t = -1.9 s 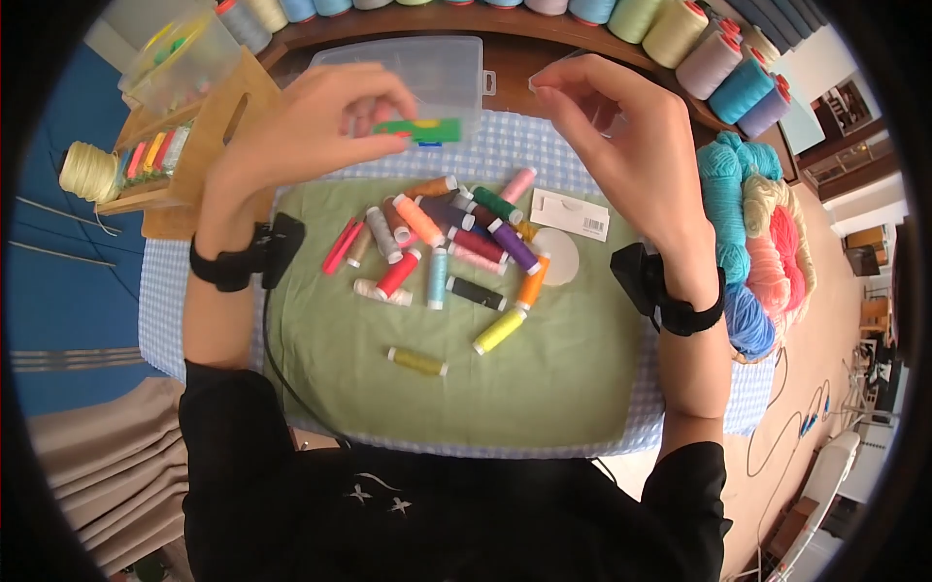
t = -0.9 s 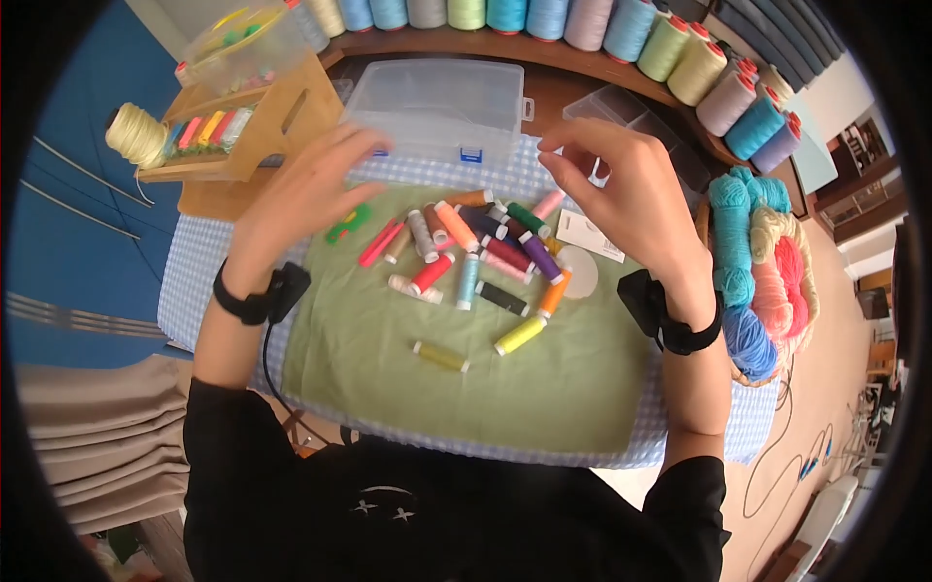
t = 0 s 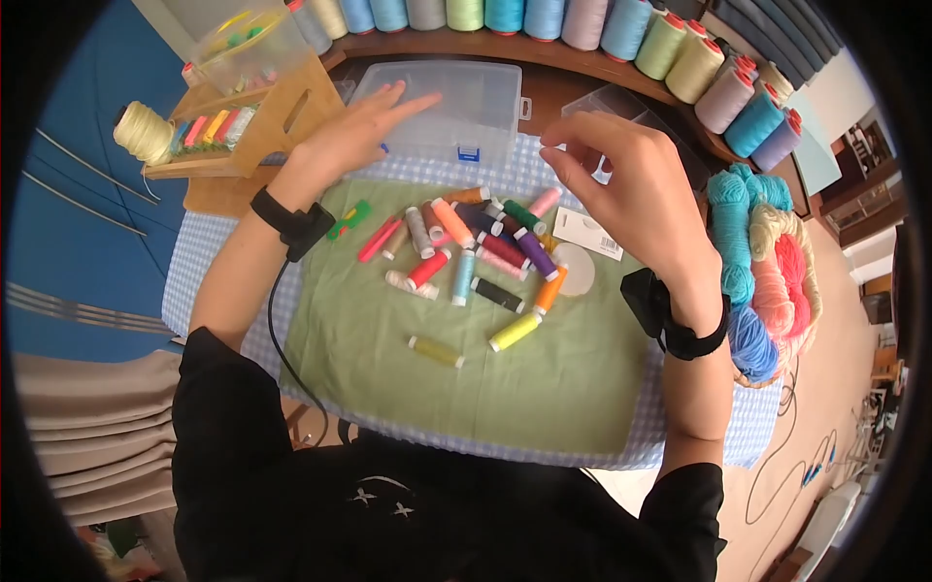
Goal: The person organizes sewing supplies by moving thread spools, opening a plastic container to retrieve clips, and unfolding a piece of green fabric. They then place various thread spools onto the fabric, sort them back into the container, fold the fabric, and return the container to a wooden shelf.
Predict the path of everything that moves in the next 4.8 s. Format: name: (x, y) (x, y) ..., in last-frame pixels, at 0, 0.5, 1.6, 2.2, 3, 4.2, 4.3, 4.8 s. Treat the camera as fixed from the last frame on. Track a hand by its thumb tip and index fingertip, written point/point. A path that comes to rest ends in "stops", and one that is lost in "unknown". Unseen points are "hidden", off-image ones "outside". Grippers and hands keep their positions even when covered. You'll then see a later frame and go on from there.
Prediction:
clear plastic box with blue latches: (437, 112) (441, 122) (447, 123) (482, 127) stops
peach thread spool: (453, 223) (453, 223) (453, 223) (453, 223) (453, 223) (442, 133) (436, 114) (443, 150)
navy thread spool: (481, 220) (481, 220) (481, 220) (481, 220) (481, 220) (474, 125) (466, 104) (459, 132)
purple thread spool: (536, 255) (536, 255) (536, 255) (536, 255) (536, 255) (508, 251) (508, 252) (468, 252)
light grey thread spool: (419, 233) (419, 233) (419, 233) (419, 233) (419, 233) (407, 125) (400, 111) (439, 208)
left hand: (375, 146)/(437, 98) (369, 156)/(424, 104) (356, 21)/outside (416, 86)/(418, 26) (416, 229)/(466, 200) (444, 148)/(459, 134) (444, 133)/(452, 118) (448, 152)/(454, 141)
right hand: (560, 155)/(563, 146) (562, 157)/(566, 147) (565, 161)/(571, 146) (532, 198)/(510, 163) (532, 231)/(528, 194) (544, 238)/(524, 223) (543, 237)/(521, 219) (506, 261)/(490, 231)

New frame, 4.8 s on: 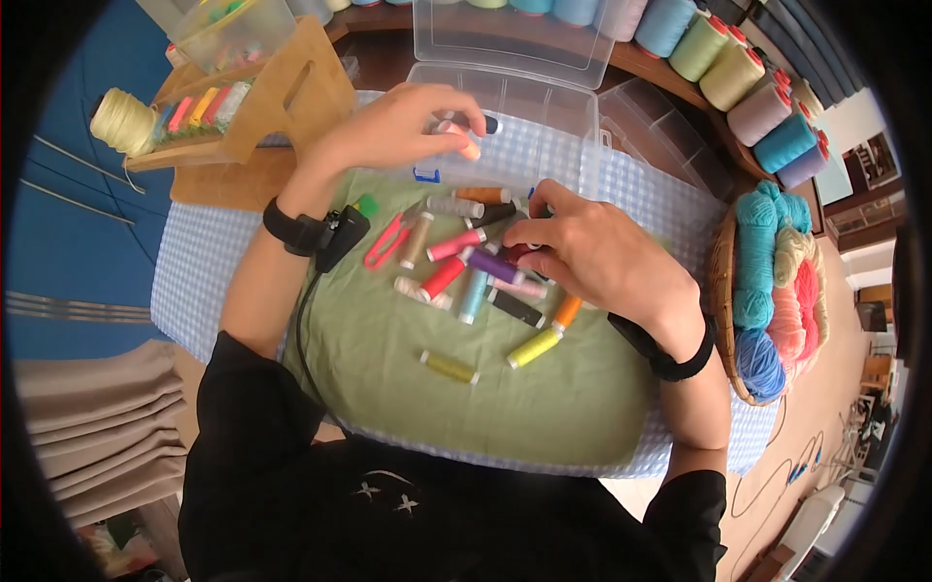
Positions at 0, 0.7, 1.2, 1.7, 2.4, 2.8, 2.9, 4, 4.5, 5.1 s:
peach thread spool: (462, 143) (451, 153) (452, 151) (444, 145) (435, 144) (430, 143) (431, 143) (436, 149) (438, 155) hidden
navy thread spool: (482, 124) (461, 125) (470, 127) (471, 138) (457, 160) hidden hidden hidden (435, 143) (440, 152)
purple thread spool: (492, 265) (477, 265) (472, 247) (479, 211) (467, 81) (442, 99) stops
dark green thread spool: hidden hidden hidden hidden hidden (475, 127) (475, 128) (486, 145) (482, 146) (499, 145)
dark red thread spool: (514, 253) hidden hidden hidden hidden (486, 134) (488, 135) (493, 158) (485, 160) (502, 159)
left hand: (470, 147)/(476, 133) (438, 140)/(457, 127) (442, 155)/(452, 143) (452, 157)/(447, 140) (431, 156)/(452, 144) (425, 134)/(423, 119) (432, 137)/(427, 124) (439, 145)/(445, 115) (443, 151)/(451, 121) (454, 169)/(468, 152)
right hand: (533, 277)/(517, 242) (514, 286)/(484, 245) (501, 296)/(476, 270) (521, 261)/(486, 234) (459, 99)/(449, 89) (490, 137)/(468, 89) (497, 150)/(479, 104) (509, 181)/(499, 140) (508, 180)/(501, 148) (518, 179)/(522, 142)

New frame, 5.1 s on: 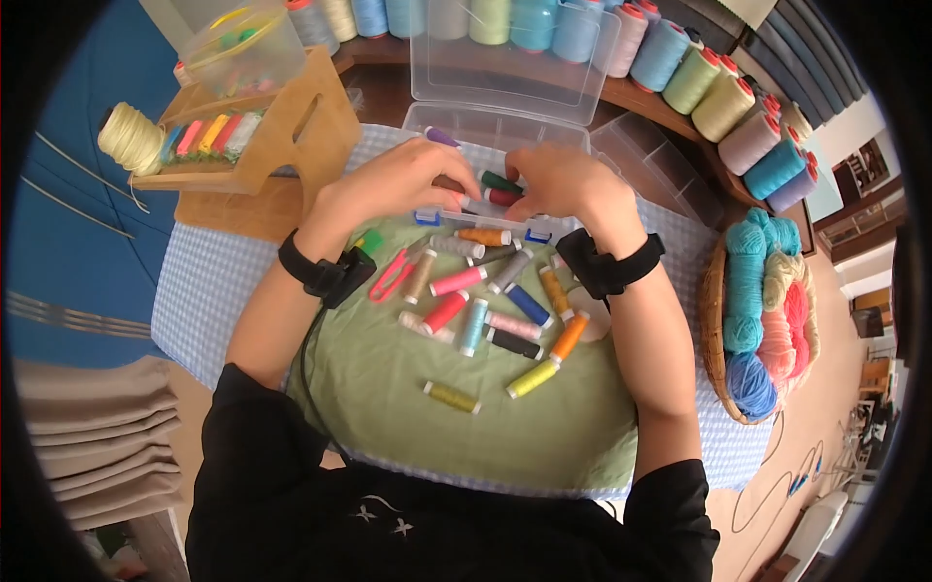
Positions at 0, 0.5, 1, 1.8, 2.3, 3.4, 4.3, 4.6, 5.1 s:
navy thread spool: (443, 189) (448, 196) (428, 201) (432, 204) hidden hidden hidden hidden hidden
brown thread spool: (450, 183) (444, 179) (439, 175) (433, 183) hidden (424, 180) stops
dark brown thread spool: hidden hidden hidden hidden hidden hidden hidden (524, 155) (509, 168)
left hand: (457, 207)/(470, 191) (443, 198)/(467, 193) (438, 192)/(455, 170) (436, 203)/(453, 196) (440, 194)/(448, 191) (429, 154)/(443, 144) (494, 202)/(521, 152) (497, 197)/(529, 130) (494, 198)/(520, 147)
right hand: (518, 216)/(521, 180) (515, 220)/(524, 188) (515, 220)/(523, 187) (516, 220)/(523, 187) (518, 216)/(522, 184) (516, 216)/(523, 185) (533, 205)/(539, 181) (532, 173)/(528, 158) (533, 183)/(529, 164)

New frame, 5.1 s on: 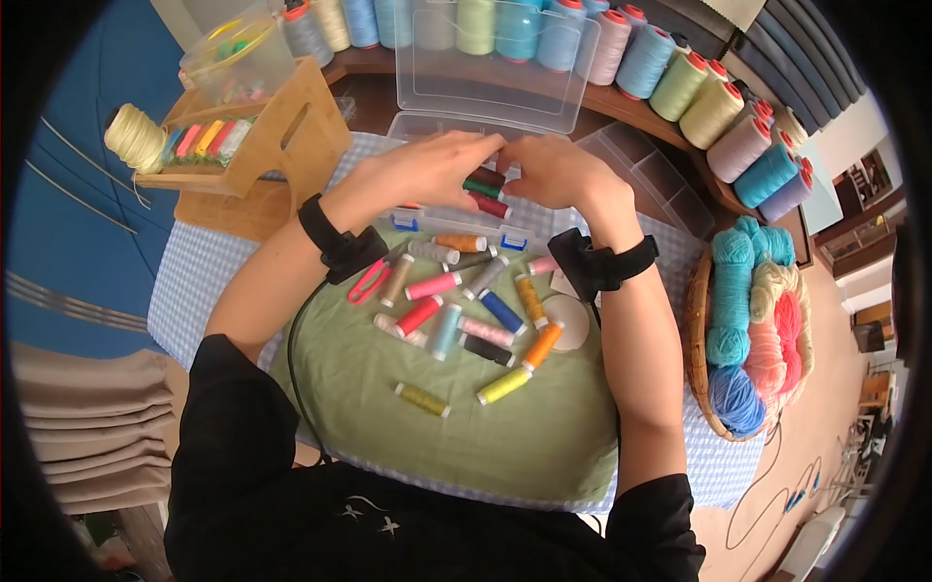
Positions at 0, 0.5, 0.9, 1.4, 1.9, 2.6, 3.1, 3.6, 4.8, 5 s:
dark green thread spool: (482, 188) (493, 192) (471, 188) (445, 184) (447, 183) (423, 166) stops
dark red thread spool: (492, 207) (499, 209) (500, 185) (471, 126) (458, 136) (440, 150) (440, 150) (451, 149) (425, 152) (425, 152)
dark brown thread spool: (486, 176) (500, 183) (503, 173) hidden hidden (424, 150) stops
left hand: (472, 205)/(499, 156) (476, 206)/(509, 170) (478, 187)/(503, 165) (445, 130)/(466, 110) (462, 176)/(487, 160) (428, 140)/(444, 129) (400, 132)/(424, 114) (435, 155)/(465, 141) (401, 142)/(434, 139) (404, 136)/(435, 134)
right hand: (511, 190)/(509, 172) (519, 176)/(525, 156) (528, 173)/(530, 151) stops

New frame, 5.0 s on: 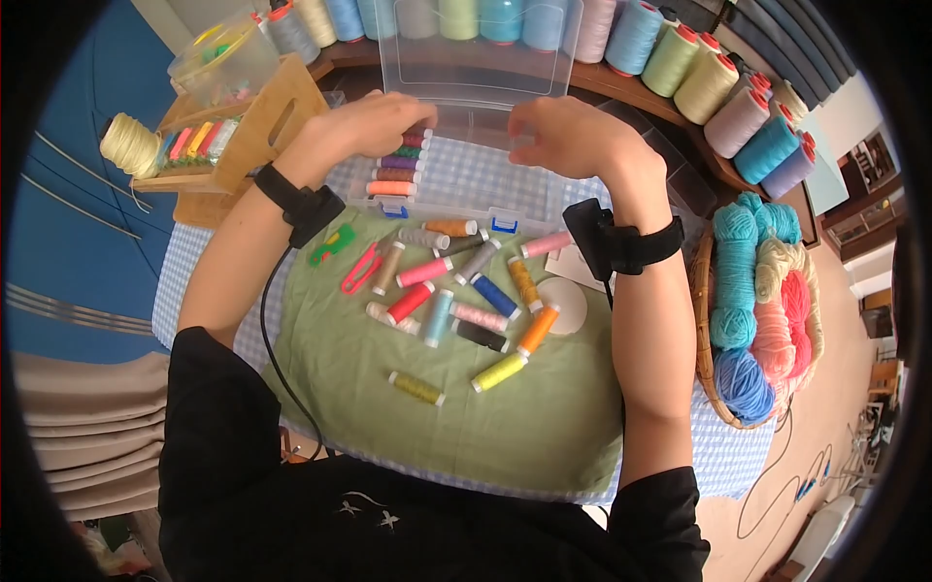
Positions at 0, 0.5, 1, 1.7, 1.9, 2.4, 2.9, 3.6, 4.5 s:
bright pink thread spool: (425, 271) (425, 271) (439, 271) (461, 219) (469, 203) (489, 158) (476, 192) (476, 192) (492, 190)
tan thread spool: (389, 268) (389, 268) hidden hidden hidden hidden (424, 187) hidden (476, 192)
red thread spool: (411, 301) (411, 301) (413, 291) (385, 294) (377, 295) (359, 297) stops
left hand: (391, 125)/(422, 121) (436, 257)/(454, 228) (413, 288)/(465, 249) (418, 282)/(443, 271) (415, 278)/(440, 271) (493, 175)/(510, 161) (446, 165)/(465, 140) (458, 196)/(491, 169) (467, 201)/(509, 190)
right hand: (518, 151)/(523, 130) (519, 152)/(525, 130) (486, 164)/(483, 136) (495, 164)/(493, 135) (494, 163)/(492, 135) (532, 144)/(529, 115) (540, 139)/(535, 107) (528, 144)/(525, 115) (521, 146)/(517, 116)

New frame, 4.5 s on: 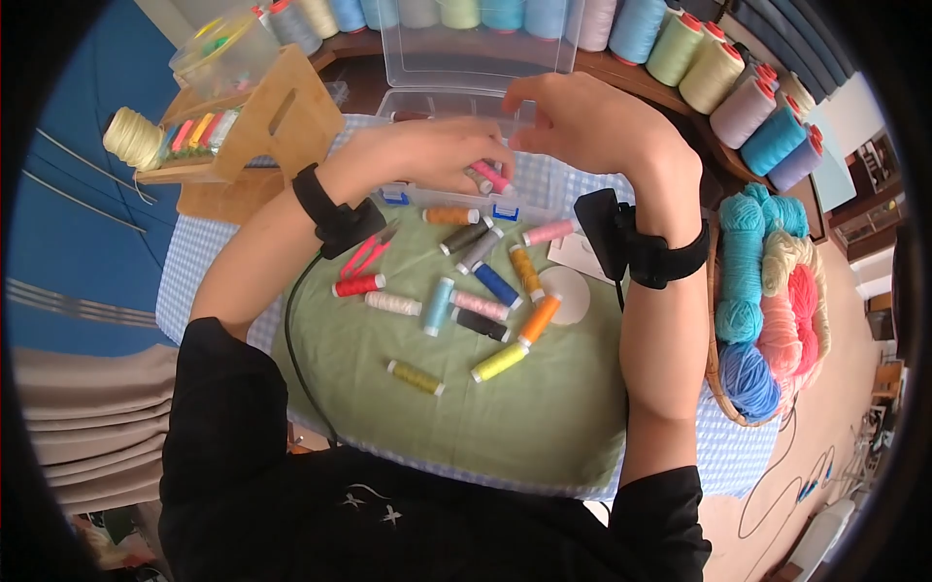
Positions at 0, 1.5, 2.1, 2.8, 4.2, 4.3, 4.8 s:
bright pink thread spool: (492, 176) (458, 186) (452, 184) (434, 183) stops
red thread spool: (358, 285) (358, 285) (358, 285) hidden (401, 331) (386, 336) (407, 327)
white thread spool: (393, 304) (393, 304) (393, 304) (393, 304) (418, 329) (403, 335) (400, 415)
olive thread spool: (415, 377) (415, 377) (415, 377) (415, 377) (415, 377) (415, 377) (408, 412)
left hand: (468, 189)/(511, 178) (459, 183)/(489, 165) (446, 192)/(469, 187) (378, 328)/(414, 270) (395, 341)/(434, 319) (385, 342)/(423, 323) (392, 405)/(421, 402)

